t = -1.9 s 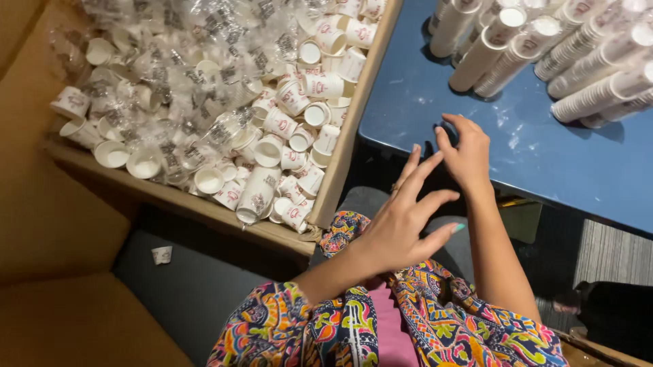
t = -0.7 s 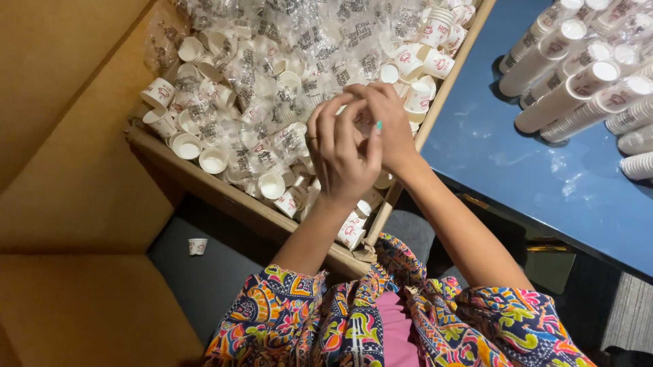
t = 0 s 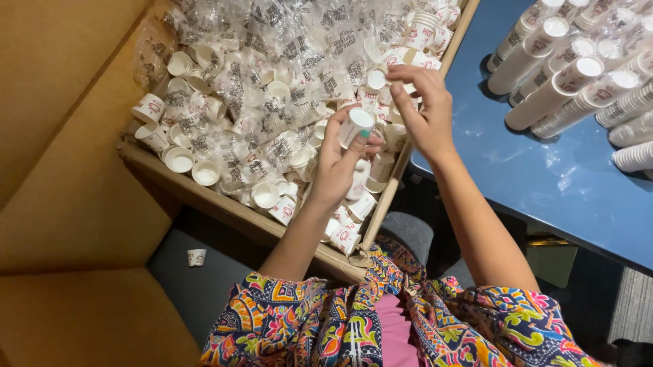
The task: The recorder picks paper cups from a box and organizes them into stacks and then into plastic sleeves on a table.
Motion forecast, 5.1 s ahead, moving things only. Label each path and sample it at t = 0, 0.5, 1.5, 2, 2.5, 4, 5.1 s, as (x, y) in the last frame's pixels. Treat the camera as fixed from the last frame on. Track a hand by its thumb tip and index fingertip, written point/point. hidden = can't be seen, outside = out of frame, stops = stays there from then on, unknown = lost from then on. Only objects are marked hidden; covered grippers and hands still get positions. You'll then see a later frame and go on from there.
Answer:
cardboard box of loose cups and plastic sleeves: (291, 127) (291, 127) (291, 127) (291, 127) (291, 127) (305, 119) (300, 119)
stack of nested white paper cups: (356, 127) (362, 127) (340, 104) (349, 115) (366, 122) (378, 150) (383, 163)
left hand: (360, 131)/(356, 108) (350, 121)/(360, 101) (322, 103)/(327, 89) (331, 113)/(335, 99) (352, 114)/(362, 107) (301, 197)/(249, 196) (307, 186)/(252, 190)
right hand: (394, 91)/(389, 84) (410, 96)/(422, 91) (373, 165)/(368, 150) (365, 170)/(371, 155) (378, 149)/(394, 126) (373, 165)/(378, 130) (370, 181)/(376, 149)

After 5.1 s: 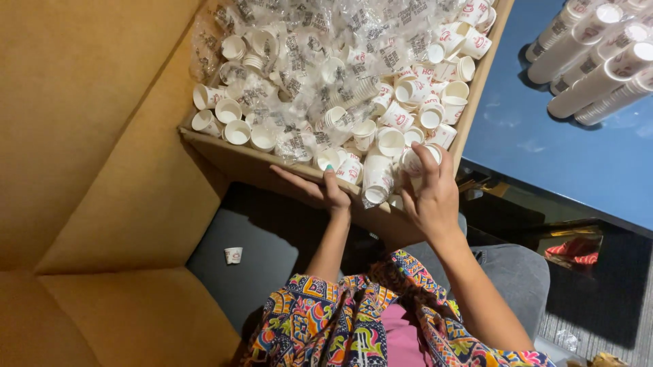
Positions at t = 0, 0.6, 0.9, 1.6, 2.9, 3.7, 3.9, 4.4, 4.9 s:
cardboard box of loose cups and plastic sleeves: (335, 97) (344, 93) (352, 86) (349, 82) (320, 134) (323, 37) outside stops
stack of nested white paper cups: (420, 160) (415, 160) (417, 166) (409, 185) (402, 159) (394, 135) (413, 104) (329, 81) (355, 44)
left hand: (331, 171)/(273, 167) (266, 178)/(277, 165) (253, 167)/(279, 153) (258, 172)/(282, 156) (274, 135)/(225, 141) (359, 102)/(351, 57) (348, 115)/(354, 91) (321, 86)/(333, 54) (360, 55)/(374, 20)
right hand: (402, 177)/(417, 144) (387, 229)/(405, 200) (398, 224)/(407, 204) (400, 226)/(410, 208) (392, 209)/(400, 175) (380, 184)/(374, 146) (389, 168)/(383, 130) (330, 138)/(333, 122) (426, 105)/(435, 99)

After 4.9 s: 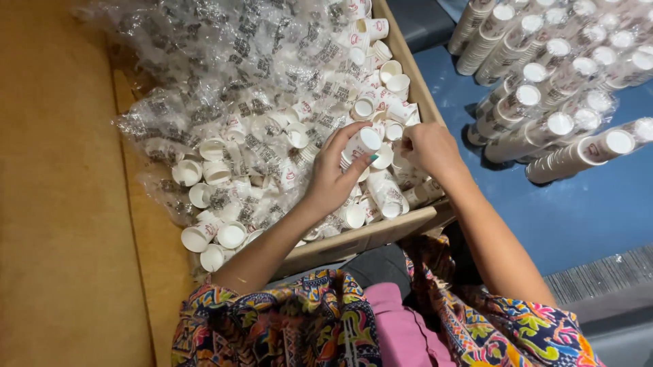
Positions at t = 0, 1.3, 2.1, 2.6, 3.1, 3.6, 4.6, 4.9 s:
stack of nested white paper cups: (360, 149) (372, 150) (374, 150) (369, 138) (331, 128) (345, 130) (349, 130) (346, 125)
white paper cup with red print: hidden hidden hidden hidden (354, 93) (350, 106) hidden hidden
left hand: (370, 155)/(366, 125) (381, 152)/(375, 136) (382, 152)/(376, 136) (368, 145)/(364, 123) (331, 122)/(327, 116) (352, 126)/(348, 104) (351, 125)/(351, 111) (347, 122)/(347, 111)
right hand: (406, 152)/(410, 144) (403, 141)/(406, 133) (407, 136)/(413, 129) (396, 156)/(398, 150) (365, 102)/(351, 79) (365, 107)/(364, 96) (377, 96)/(371, 80) (372, 95)/(361, 92)

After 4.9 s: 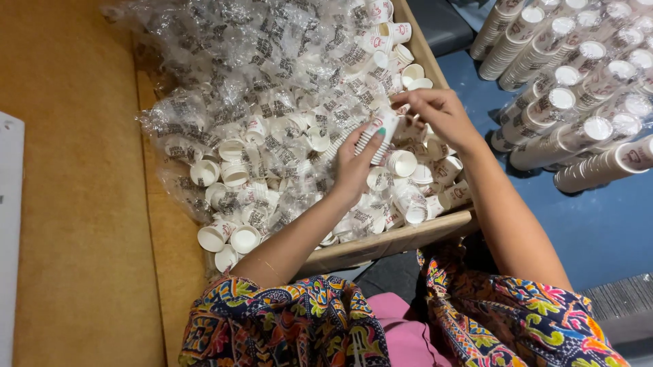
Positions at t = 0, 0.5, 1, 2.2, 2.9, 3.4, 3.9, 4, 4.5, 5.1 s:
stack of nested white paper cups: (375, 138) (358, 128) (365, 130) (374, 138) (397, 189) (377, 143) (368, 130) (367, 134) (377, 142) (384, 136)
left hand: (378, 135)/(376, 124) (360, 123)/(359, 117) (368, 125)/(365, 116) (366, 126)/(376, 123) (401, 181)/(408, 177) (381, 141)/(376, 130) (367, 129)/(358, 120) (373, 132)/(365, 117) (386, 144)/(383, 124) (393, 142)/(389, 120)
right hand: (405, 109)/(393, 105) (397, 127)/(395, 118) (391, 135)/(405, 124) (390, 135)/(376, 100) (411, 133)/(412, 124) (411, 116)/(413, 101) (404, 133)/(403, 124) (407, 136)/(403, 125) outside (621, 336)/(618, 317)

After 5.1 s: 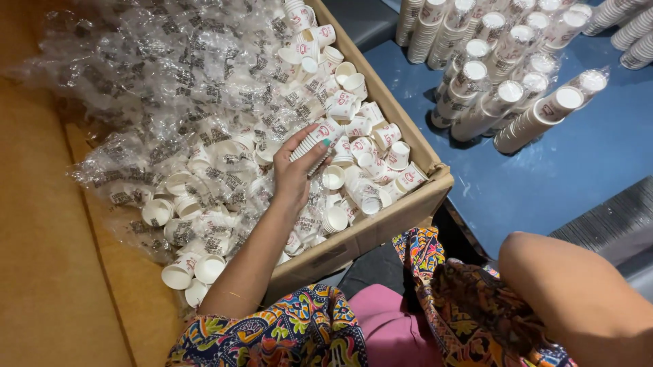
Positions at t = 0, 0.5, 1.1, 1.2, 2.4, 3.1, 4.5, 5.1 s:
stack of nested white paper cups: (315, 144) (317, 146) (316, 144) (314, 143) (305, 144) (303, 138) (317, 153) (290, 137)
left hand: (324, 147)/(317, 128) (326, 150)/(320, 131) (322, 146)/(318, 128) (320, 145)/(314, 129) (310, 143)/(302, 132) (300, 133)/(308, 136) (322, 144)/(322, 138) (289, 129)/(295, 125)
right hand: (540, 283)/(534, 266) (533, 253)/(549, 236) (629, 168)/outside (532, 155)/(606, 124) (337, 96)/(326, 90) (328, 139)/(334, 131) (347, 97)/(341, 88) (340, 132)/(331, 117)

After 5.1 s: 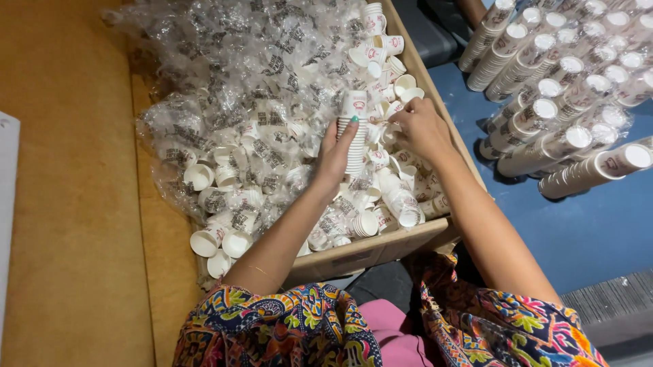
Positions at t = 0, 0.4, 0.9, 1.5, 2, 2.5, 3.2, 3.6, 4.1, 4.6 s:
stack of nested white paper cups: (352, 133) (384, 156) (379, 147) (373, 154) (374, 140) (380, 147) (391, 149) (392, 151) (476, 149) (567, 224)
left hand: (355, 124)/(359, 122) (387, 149)/(387, 145) (380, 141)/(380, 130) (375, 142)/(377, 131) (371, 134)/(372, 114) (378, 140)/(379, 122) (368, 138)/(376, 129) (363, 135)/(383, 138) (358, 140)/(404, 140) (398, 174)/(419, 160)
right hand: (398, 138)/(394, 122) (407, 115)/(420, 115) (413, 106)/(411, 103) (413, 109)/(404, 100) (421, 110)/(424, 101) (415, 106)/(422, 109) (371, 187)/(423, 98) (374, 197)/(430, 112) (461, 175)/(530, 124) (524, 232)/(619, 225)

